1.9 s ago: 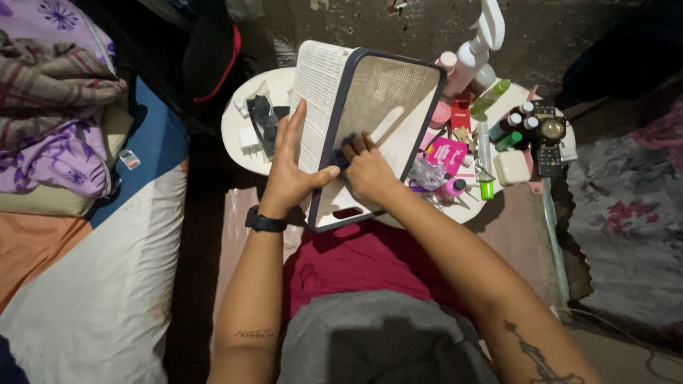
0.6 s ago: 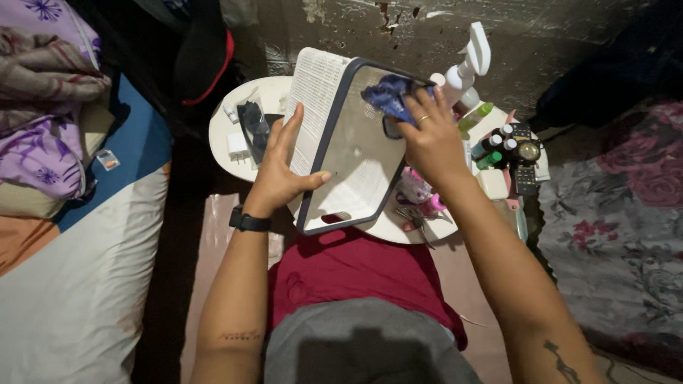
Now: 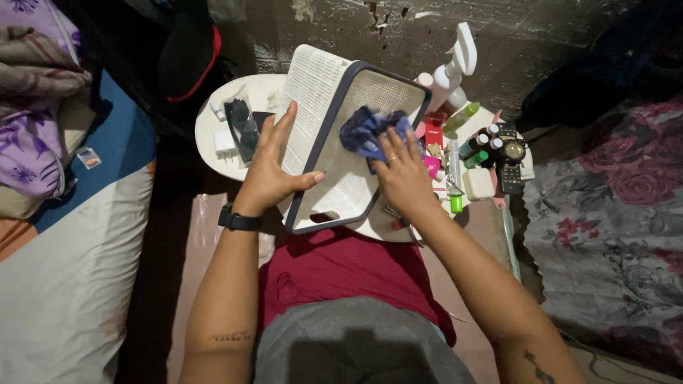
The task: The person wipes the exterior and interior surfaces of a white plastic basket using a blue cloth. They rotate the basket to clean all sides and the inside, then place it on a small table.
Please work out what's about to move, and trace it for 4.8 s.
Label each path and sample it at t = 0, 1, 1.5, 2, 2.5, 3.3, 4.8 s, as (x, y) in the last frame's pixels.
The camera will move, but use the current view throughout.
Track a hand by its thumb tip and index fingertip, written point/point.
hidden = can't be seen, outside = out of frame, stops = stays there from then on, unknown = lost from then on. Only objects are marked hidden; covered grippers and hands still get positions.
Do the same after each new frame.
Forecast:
blue cloth: (371, 131) (379, 111) (380, 117) (351, 171) (382, 98) (374, 119) (386, 115)
left hand: (321, 184)/(293, 104) (322, 184)/(294, 104) (318, 182)/(293, 100) (323, 180)/(297, 100) (312, 176)/(287, 100) (319, 171)/(291, 96) (320, 171)/(298, 94)
right hand: (379, 169)/(378, 160) (399, 145)/(394, 134) (380, 159)/(384, 149) (351, 208)/(351, 197) (392, 134)/(387, 124) (370, 158)/(375, 151) (372, 151)/(381, 138)

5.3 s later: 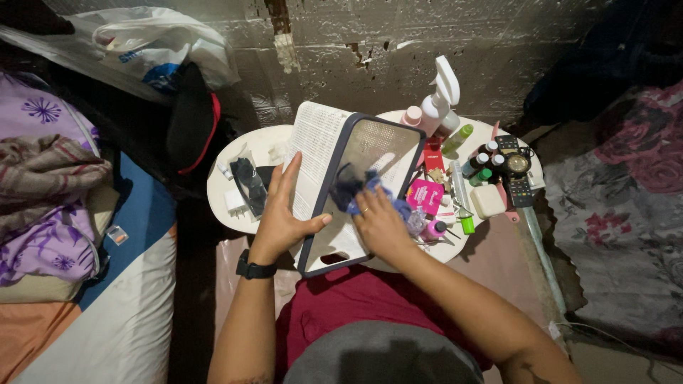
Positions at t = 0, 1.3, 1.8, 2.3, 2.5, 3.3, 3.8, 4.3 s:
white plastic basket with dark rim: (344, 186) (342, 184) (319, 201) (338, 223) (343, 219) (340, 219) (183, 191) (326, 213)
blue cloth: (363, 192) (361, 205) (375, 215) (386, 155) (403, 152) (394, 176) (433, 193) (429, 187)
left hand: (330, 222)/(296, 153) (342, 227)/(291, 163) (225, 191)/(211, 164) (291, 180)/(287, 172) (298, 176)/(293, 170) (298, 180)/(296, 173) (61, 227)/(59, 216) (250, 173)/(250, 163)
right hand: (357, 222)/(358, 210) (371, 212)/(354, 194) (358, 232)/(351, 208) (381, 173)/(387, 154) (397, 168)/(409, 146) (387, 203)/(382, 174) (434, 186)/(446, 161) (436, 177)/(440, 154)

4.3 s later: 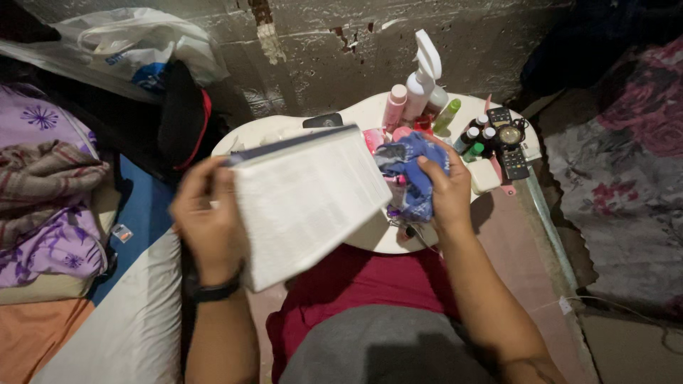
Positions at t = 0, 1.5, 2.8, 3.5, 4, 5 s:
blue cloth: (414, 171) (381, 178) (342, 158) (377, 162) (296, 170) (364, 155)
left hand: (225, 168)/(225, 158) (275, 160)/(267, 153) (265, 159)/(259, 154) stops
right hand: (419, 160)/(423, 136) (387, 162)/(390, 158) (349, 185)/(336, 159) (382, 162)/(382, 148) (301, 220)/(280, 187) (368, 169)/(363, 152)

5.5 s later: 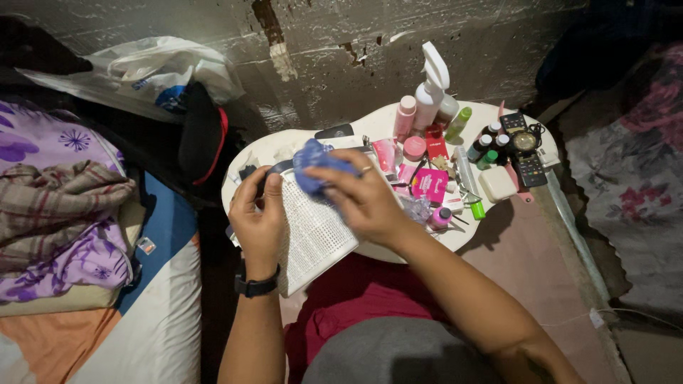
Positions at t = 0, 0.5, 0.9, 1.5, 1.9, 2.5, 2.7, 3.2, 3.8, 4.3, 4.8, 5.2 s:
blue cloth: (318, 169) (320, 167) (342, 163) (384, 168) (362, 156) (324, 167) (335, 166) (371, 162) (383, 161) (305, 170) (332, 164) (363, 157)
right hand: (331, 192)/(311, 172) (325, 193)/(306, 171) (349, 186)/(331, 166) (394, 169)/(379, 153) (372, 159)/(363, 140) (334, 190)/(309, 171) (345, 188)/(322, 168) (385, 178)/(366, 158) (394, 165)/(379, 147) (325, 195)/(301, 173) (349, 190)/(326, 165) (378, 182)/(360, 157)

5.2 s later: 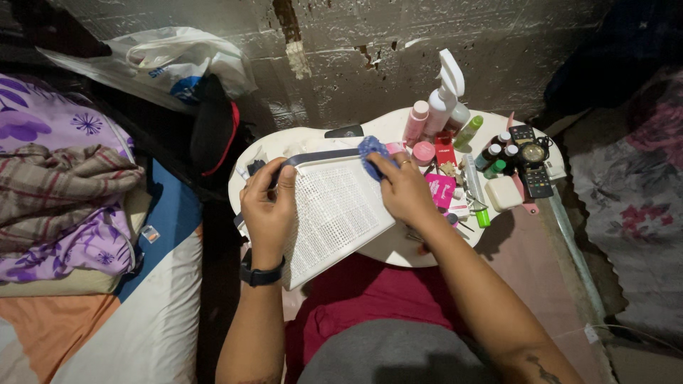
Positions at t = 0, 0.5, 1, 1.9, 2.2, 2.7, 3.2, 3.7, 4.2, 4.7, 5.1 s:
blue cloth: (374, 156) (391, 160) (328, 181) (361, 166) (376, 165) (419, 155) (334, 168) (343, 175) (376, 168) (402, 165) (318, 179)
right hand: (387, 181)/(371, 156) (400, 173)/(389, 151) (335, 207)/(327, 174) (368, 190)/(355, 170) (384, 183)/(376, 173) (407, 170)/(423, 123) (340, 212)/(329, 191) (337, 217)/(328, 175) (371, 187)/(374, 155) (398, 167)/(404, 146) (334, 223)/(313, 183)

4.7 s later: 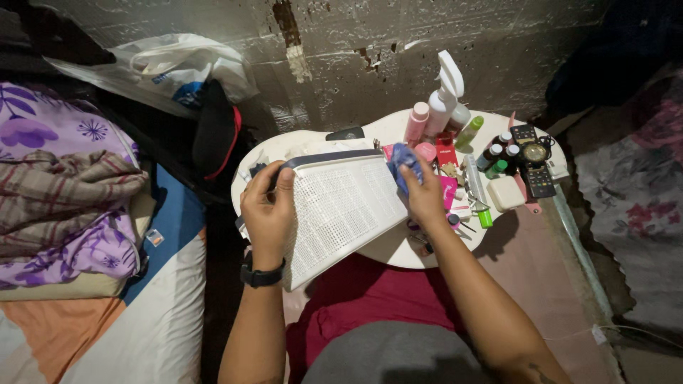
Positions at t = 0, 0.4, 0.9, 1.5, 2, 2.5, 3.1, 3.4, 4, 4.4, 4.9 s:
blue cloth: (403, 166) (319, 181) (327, 178) (373, 166) (399, 173) (322, 193) (322, 173) (321, 170) (371, 172) (388, 170) (369, 163)
right hand: (399, 168)/(405, 147) (335, 225)/(313, 185) (331, 210)/(319, 175) (371, 187)/(367, 160) (395, 172)/(398, 155) (313, 226)/(305, 191) (343, 207)/(315, 166) (348, 196)/(312, 168) (388, 197)/(364, 160) (401, 192)/(383, 157) (388, 191)/(366, 151)

